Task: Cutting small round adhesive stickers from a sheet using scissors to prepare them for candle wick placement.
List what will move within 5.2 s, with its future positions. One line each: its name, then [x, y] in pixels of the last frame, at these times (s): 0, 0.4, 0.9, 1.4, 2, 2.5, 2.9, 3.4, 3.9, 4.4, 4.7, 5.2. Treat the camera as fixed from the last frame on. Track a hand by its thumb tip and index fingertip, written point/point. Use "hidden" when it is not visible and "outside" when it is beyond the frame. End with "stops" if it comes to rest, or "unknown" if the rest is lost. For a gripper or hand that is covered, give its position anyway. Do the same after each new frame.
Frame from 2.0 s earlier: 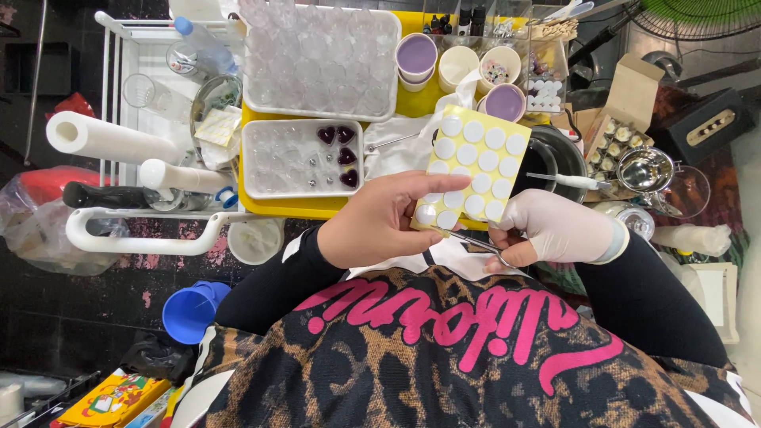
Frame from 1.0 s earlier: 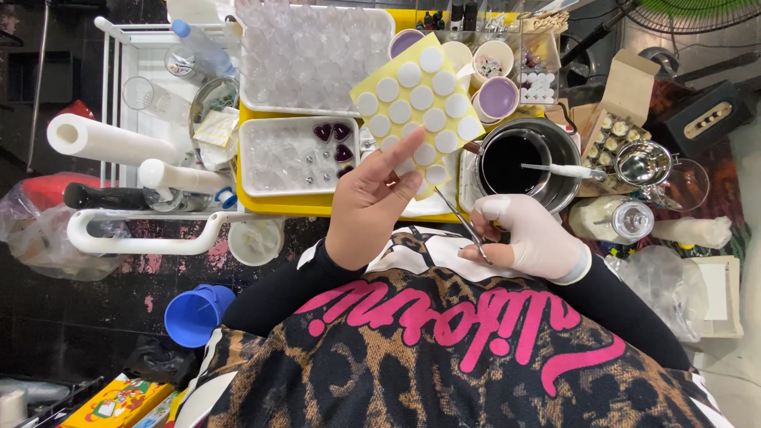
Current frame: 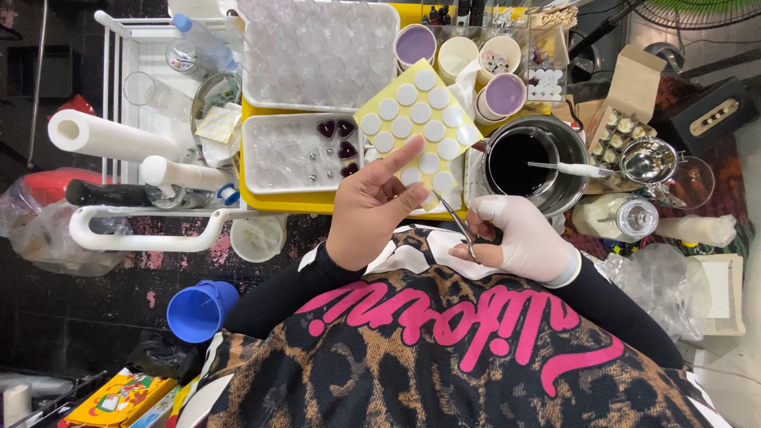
yellow sheet of round white stickers: [420, 131] [418, 128] [414, 130] [411, 129] [407, 131] [416, 122] [418, 123] [411, 127] [416, 139] [402, 137] [409, 151] [414, 133]
small metal scissors: [459, 222] [459, 224] [456, 224] [454, 222] [449, 223] [445, 219] [446, 219] [507, 193] [474, 181] [509, 182] [535, 186] [530, 187]
small white sticker cutout: hidden hidden hidden hidden hidden hidden hidden hidden [438, 200] [463, 189] [488, 192] [485, 196]
left hand: [424, 193]/[418, 146] [424, 200]/[419, 146] [423, 203]/[417, 149] [423, 203]/[414, 150] [421, 203]/[413, 152] [428, 195]/[416, 143] [427, 193]/[415, 141] [421, 192]/[407, 139] [429, 206]/[415, 144] [418, 196]/[402, 145] [410, 187]/[403, 152] [403, 163]/[397, 139]
right hand: [456, 255]/[490, 239] [457, 257]/[487, 240] [455, 258]/[484, 243] [452, 256]/[484, 243] [448, 253]/[479, 242] [445, 245]/[474, 239] [444, 246]/[473, 240] [478, 218]/[491, 184] [449, 201]/[471, 158] [476, 186]/[514, 159] [501, 187]/[542, 165] [498, 194]/[531, 170]

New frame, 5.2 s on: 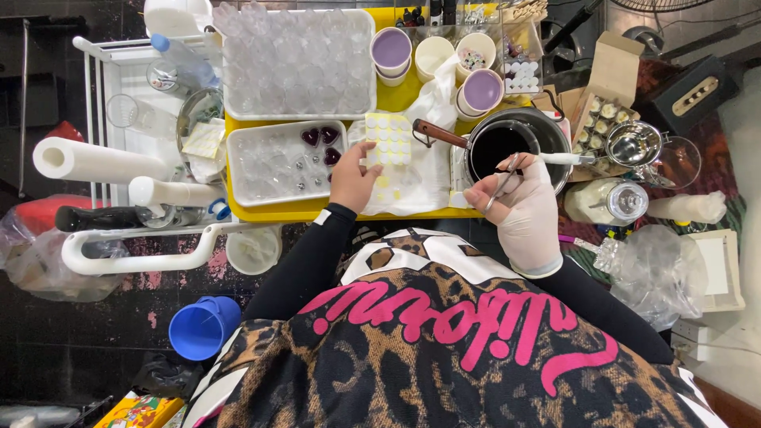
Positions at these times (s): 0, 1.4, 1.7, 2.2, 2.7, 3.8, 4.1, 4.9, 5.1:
yellow sheet of round white stickers: [388, 138] [358, 131] stops
small metal scissors: [502, 184] [466, 177] [446, 221] [432, 227] stops
small white sticker cutout: [459, 196] [428, 196] [407, 176] [405, 184] [408, 189] [410, 192] [409, 193] [409, 198] [409, 200]
left hand: [381, 168]/[373, 144] [422, 199]/[421, 201] [389, 183]/[397, 184] [388, 191]/[402, 191] [394, 196]/[400, 201] [398, 202]/[400, 201] [398, 200]/[400, 200] [400, 207]/[403, 206] [399, 207]/[401, 208]
right hand: [472, 193]/[502, 167] [439, 188]/[466, 158] [437, 254]/[441, 232] [423, 260]/[434, 236] [421, 263]/[435, 238] [421, 262]/[441, 244] [419, 256]/[441, 244] [427, 248]/[448, 242] [423, 259]/[447, 242]

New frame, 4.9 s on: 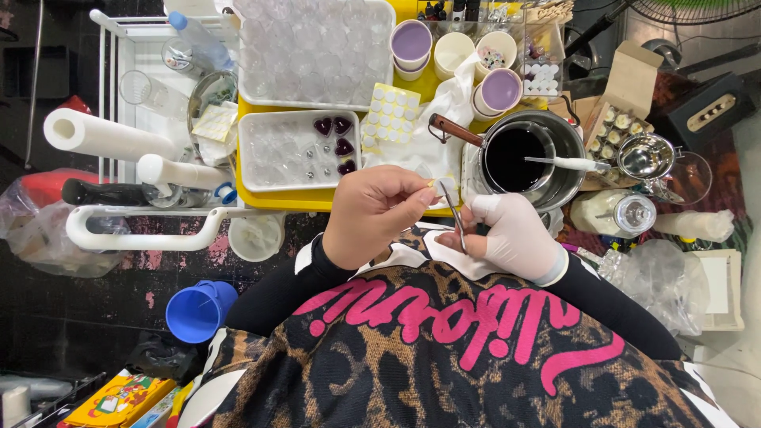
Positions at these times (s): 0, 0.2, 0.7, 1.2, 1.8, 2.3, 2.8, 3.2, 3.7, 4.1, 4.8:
small metal scissors: [454, 214] [455, 217] [454, 216] [447, 205] [442, 208] [529, 160] [470, 163] [493, 165] [477, 190] [456, 217] [455, 217]
small white sticker cutout: [438, 188] [438, 190] [435, 193] [425, 175] [419, 176] [417, 164] [433, 171] [450, 184] [436, 176] [433, 186] [436, 186]
left hand: [428, 196]/[430, 196] [427, 197]/[427, 198] [425, 199]/[425, 202] [409, 166]/[432, 106] [438, 169]/[457, 122] [404, 140]/[420, 99] [429, 159]/[445, 116] [414, 163]/[431, 175] [425, 178]/[434, 183] [422, 183]/[428, 193] [429, 185]/[429, 191]
right hand: [449, 241]/[471, 237] [445, 252]/[470, 237] [445, 250]/[469, 238] [444, 233]/[466, 229] [455, 233]/[464, 232] [491, 179]/[494, 178] [446, 179]/[468, 143] [467, 190]/[488, 152] [458, 226]/[467, 201] [448, 254]/[475, 239] [447, 254]/[472, 243]

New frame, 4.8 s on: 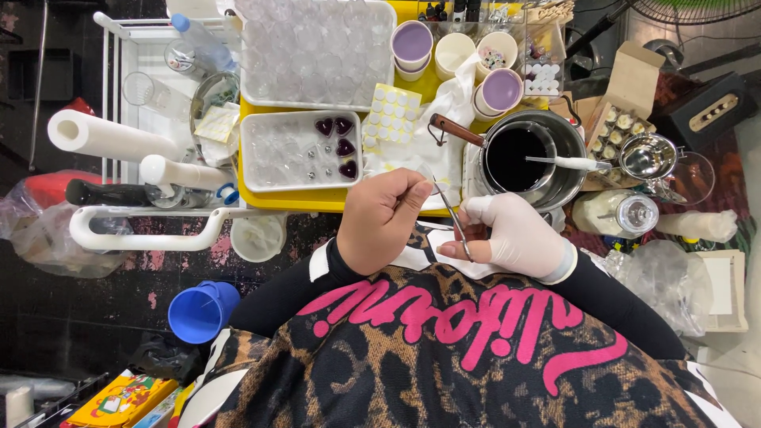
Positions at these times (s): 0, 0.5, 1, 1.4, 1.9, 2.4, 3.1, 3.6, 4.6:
small metal scissors: [453, 218] [452, 217] [465, 224] [463, 237] [457, 233] [457, 230] [463, 226] [483, 223] [497, 212]
small white sticker cutout: [433, 187] [433, 187] [410, 177] [430, 218] [427, 220] [426, 214] [437, 217] [440, 212] hidden
left hand: [426, 185]/[426, 191] [427, 186]/[427, 192] [405, 178]/[426, 181] [428, 226]/[438, 214] [419, 231]/[437, 218] [426, 227]/[438, 207] [429, 224]/[440, 214] [425, 216]/[433, 209] [425, 156]/[423, 154]
right hand: [445, 254]/[470, 243] [444, 252]/[469, 243] [466, 257]/[496, 248] [468, 266]/[493, 258] [464, 266]/[487, 247] [462, 260]/[490, 246] [466, 253]/[494, 241] [489, 251]/[512, 233] [480, 224]/[503, 233]

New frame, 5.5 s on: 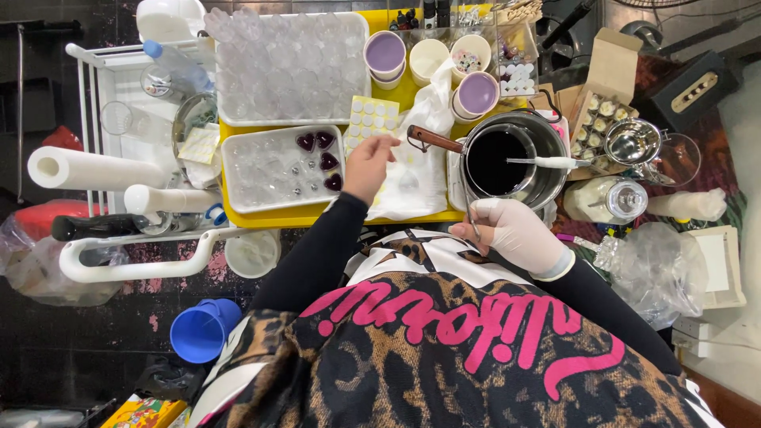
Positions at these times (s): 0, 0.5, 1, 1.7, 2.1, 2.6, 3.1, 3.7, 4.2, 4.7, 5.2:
small metal scissors: [468, 214] [421, 183] [416, 189] [439, 195] [425, 229] [425, 226] [424, 226] [425, 223] [425, 229] [419, 241] [421, 235]
left hand: [388, 141]/[397, 144] [361, 188]/[350, 148] [382, 199]/[373, 156] [382, 199]/[387, 201] [389, 194]/[394, 195] [401, 198]/[403, 200] [402, 204]/[399, 203] [401, 202]/[400, 203] [409, 210]/[406, 177] [397, 241]/[406, 231] [397, 238]/[407, 223]
right hand: [455, 231]/[474, 242] [401, 202]/[408, 187] [394, 208]/[408, 181] [417, 220]/[424, 211] [417, 263]/[430, 259] [414, 260]/[430, 259] [414, 259]/[430, 258] [412, 250]/[427, 259] [415, 253]/[437, 256] [423, 269]/[443, 255] [424, 260]/[449, 251]

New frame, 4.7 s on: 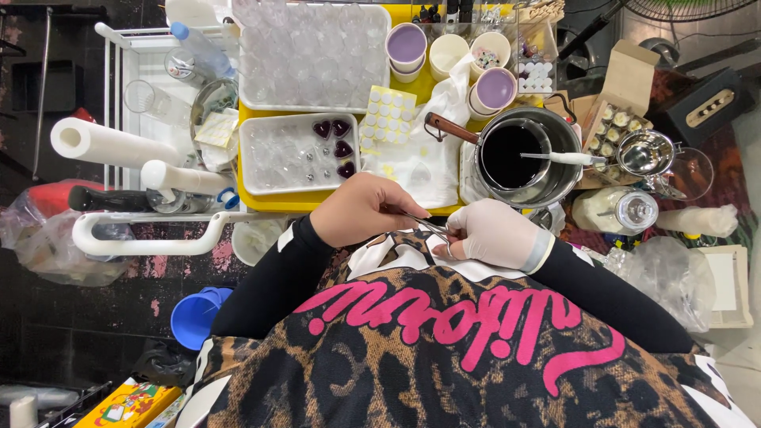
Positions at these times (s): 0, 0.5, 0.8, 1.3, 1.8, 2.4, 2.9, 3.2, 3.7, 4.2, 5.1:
yellow sheet of round white stickers: [389, 115] [389, 115] [389, 115] [389, 115] [389, 115] [399, 121] [373, 119] [370, 128] [425, 155] [458, 157] [462, 169]
small metal scissors: [433, 228] [436, 223] [472, 208] [488, 218] [491, 214] [486, 219] [471, 218] [442, 226] [454, 230] [471, 228] [473, 232]
left hand: [412, 226]/[422, 216] [413, 222]/[424, 209] [390, 173]/[395, 161] [435, 152]/[431, 147] [427, 129]/[422, 125] [386, 135]/[362, 92] [348, 130]/[349, 121] [348, 168]/[346, 132] [401, 210]/[402, 154] [422, 215]/[439, 171] [424, 228]/[448, 185]
right hand: [436, 255]/[456, 244] [438, 247]/[462, 240] [465, 233]/[489, 236] [480, 239]/[493, 249] [476, 234]/[498, 247] [471, 236]/[488, 247] [457, 243]/[473, 245] [440, 254]/[469, 243] [461, 262]/[486, 241] [481, 260]/[504, 247] [476, 266]/[496, 248]

